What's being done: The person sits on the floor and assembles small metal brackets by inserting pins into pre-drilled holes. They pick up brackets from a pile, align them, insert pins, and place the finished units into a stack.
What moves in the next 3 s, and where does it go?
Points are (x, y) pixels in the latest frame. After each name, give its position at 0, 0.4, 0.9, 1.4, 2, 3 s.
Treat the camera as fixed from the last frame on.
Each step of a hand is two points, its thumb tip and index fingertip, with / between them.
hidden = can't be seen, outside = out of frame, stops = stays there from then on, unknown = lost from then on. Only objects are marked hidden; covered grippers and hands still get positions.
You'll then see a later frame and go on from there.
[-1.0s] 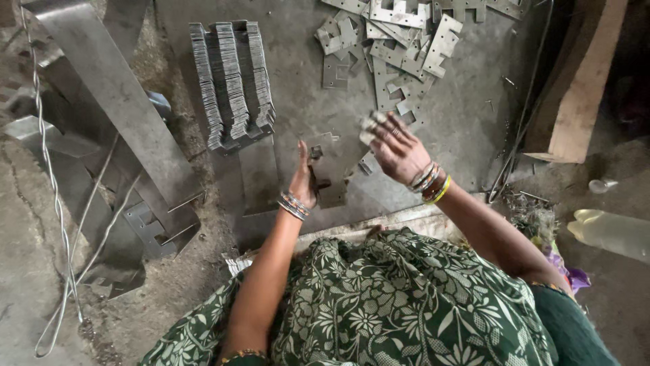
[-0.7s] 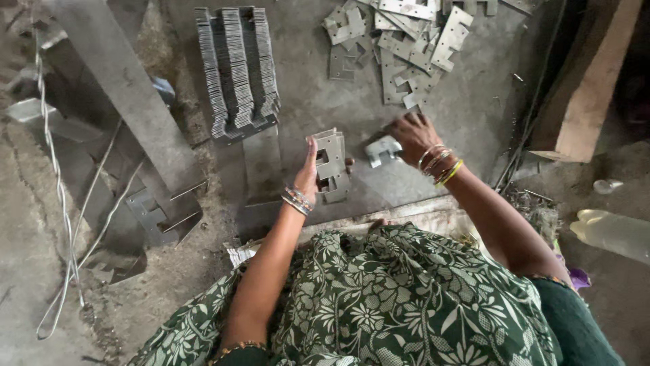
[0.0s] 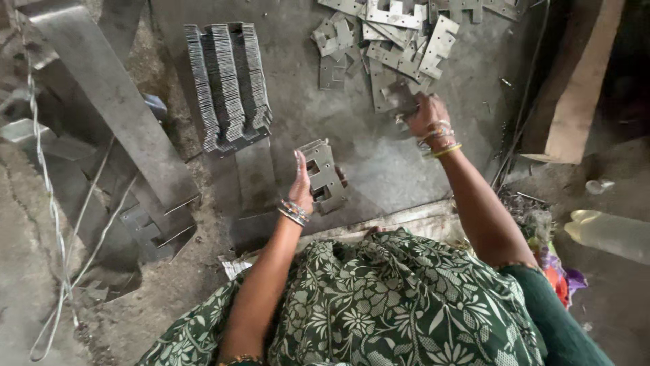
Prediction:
notched metal plate: (400, 98) (381, 121) hidden hidden hidden hidden
notched metal plate: (394, 15) (394, 15) (386, 19) (406, 48) stops
left hand: (297, 151)/(326, 153) (318, 157)/(321, 139) (313, 171)/(324, 170) (322, 169)/(330, 168) (289, 151)/(328, 154) (312, 158)/(329, 157)
right hand: (395, 122)/(410, 107) (377, 131)/(379, 107) (395, 43)/(387, 7) (393, 86)/(384, 60) (386, 118)/(383, 92) (397, 111)/(380, 90)

